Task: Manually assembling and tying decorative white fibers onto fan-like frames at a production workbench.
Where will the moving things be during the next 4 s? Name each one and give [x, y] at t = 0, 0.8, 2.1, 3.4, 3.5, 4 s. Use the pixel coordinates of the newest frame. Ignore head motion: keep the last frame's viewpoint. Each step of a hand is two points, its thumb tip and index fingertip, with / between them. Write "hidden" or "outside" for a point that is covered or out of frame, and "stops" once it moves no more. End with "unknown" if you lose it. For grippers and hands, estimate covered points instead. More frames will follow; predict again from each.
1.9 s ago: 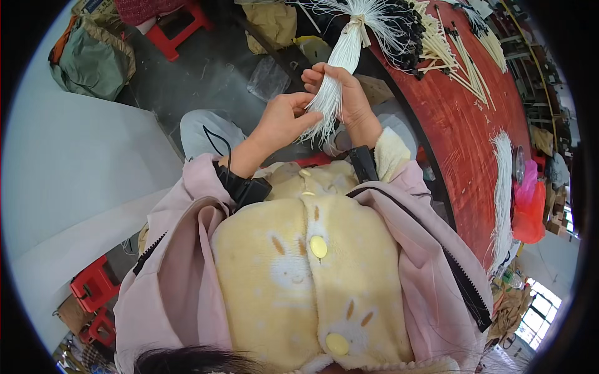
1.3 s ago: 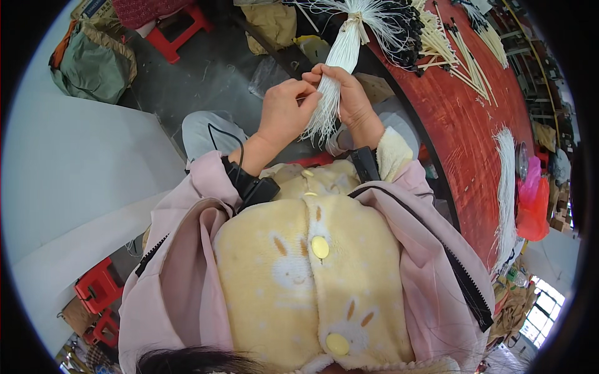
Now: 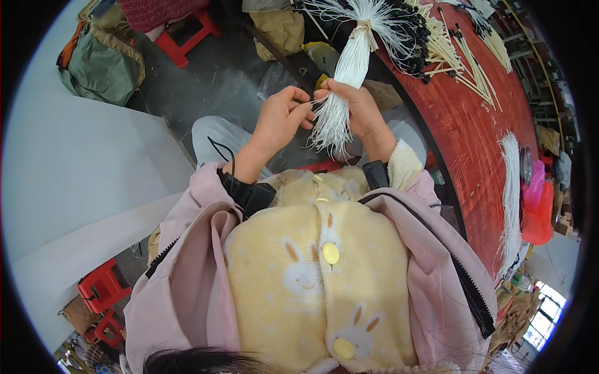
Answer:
left hand: [309, 105]/[310, 109] [304, 121]/[306, 124] [313, 97]/[314, 99] [301, 97]/[303, 104] [298, 98]/[301, 106] [299, 108]/[303, 115]

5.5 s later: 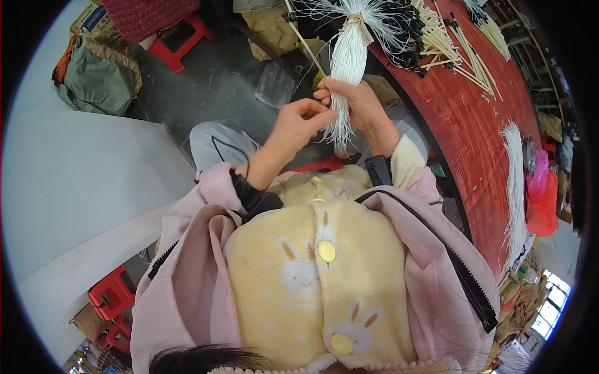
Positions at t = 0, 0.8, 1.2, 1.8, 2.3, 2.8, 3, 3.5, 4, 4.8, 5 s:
left hand: [324, 111]/[321, 111] [312, 109]/[316, 109] [304, 104]/[304, 99] [319, 77]/[321, 76] [318, 95]/[315, 94] [320, 96]/[317, 99] [323, 91]/[319, 94] [307, 93]/[308, 98] [311, 103]/[311, 111] [307, 103]/[312, 108] [306, 100]/[310, 104]
right hand: [328, 81]/[322, 83] [329, 79]/[325, 82] [327, 80]/[324, 84] [327, 81]/[325, 85] [328, 83]/[328, 88] [328, 85]/[328, 91] [329, 85]/[329, 90] stops

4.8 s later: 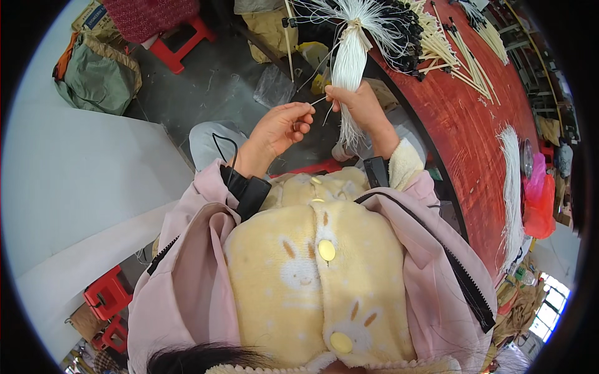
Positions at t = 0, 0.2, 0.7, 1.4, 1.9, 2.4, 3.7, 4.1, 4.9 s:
left hand: [308, 105]/[311, 110] [306, 103]/[310, 107] [309, 104]/[309, 111] [303, 101]/[303, 106] [280, 89]/[284, 94] [312, 113]/[313, 115] [319, 98]/[318, 98] [322, 99]/[320, 99] [308, 92]/[309, 99]

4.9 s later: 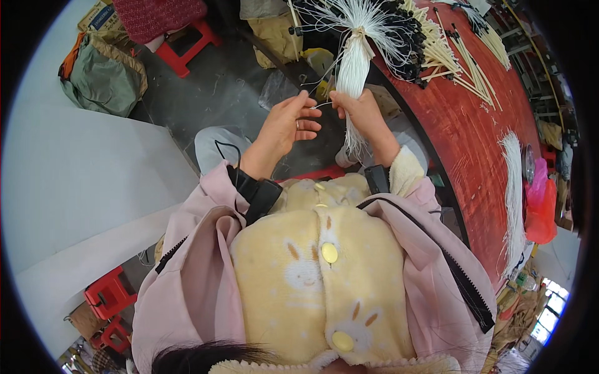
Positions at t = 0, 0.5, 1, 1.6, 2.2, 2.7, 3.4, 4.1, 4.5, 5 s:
left hand: [312, 99]/[313, 106] [313, 114]/[316, 120] [309, 113]/[311, 118] [311, 112]/[309, 117] [299, 92]/[301, 94] [298, 92]/[300, 95] [332, 120]/[331, 119] [316, 118]/[315, 123] [320, 73]/[322, 75] [317, 105]/[315, 105]
right hand: [333, 95]/[336, 103] [335, 95]/[338, 103] [334, 94]/[337, 102] [333, 94]/[336, 102] [334, 93]/[338, 100] [333, 92]/[336, 98] [334, 88]/[328, 91] [333, 88]/[330, 95] stops

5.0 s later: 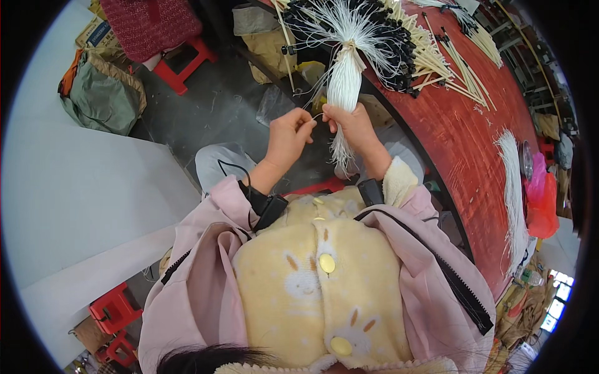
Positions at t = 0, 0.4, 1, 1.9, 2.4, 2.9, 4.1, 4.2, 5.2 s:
left hand: [313, 120]/[310, 120] [314, 120]/[312, 123] [297, 113]/[296, 117] [299, 126]/[306, 132] [294, 122]/[300, 128] [310, 115]/[311, 117] [317, 110]/[316, 111] [317, 109]/[316, 110] [315, 104]/[317, 104]

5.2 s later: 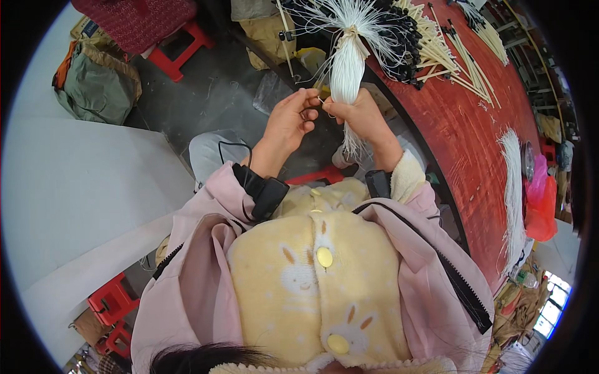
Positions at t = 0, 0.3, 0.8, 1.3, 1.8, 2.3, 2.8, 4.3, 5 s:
left hand: [314, 92]/[316, 93] [318, 99]/[317, 98] [320, 98]/[318, 96] [321, 98]/[319, 98] [314, 91]/[316, 95] [319, 97]/[319, 97] [314, 98]/[311, 100] [320, 118]/[320, 121] [318, 98]/[317, 96]
right hand: [327, 105]/[329, 105] [327, 106]/[328, 105] [330, 107]/[330, 106] [330, 107]/[330, 105] [327, 105]/[329, 104] [327, 107]/[328, 104] [326, 104]/[325, 102] [327, 92]/[322, 94] [327, 93]/[325, 102]

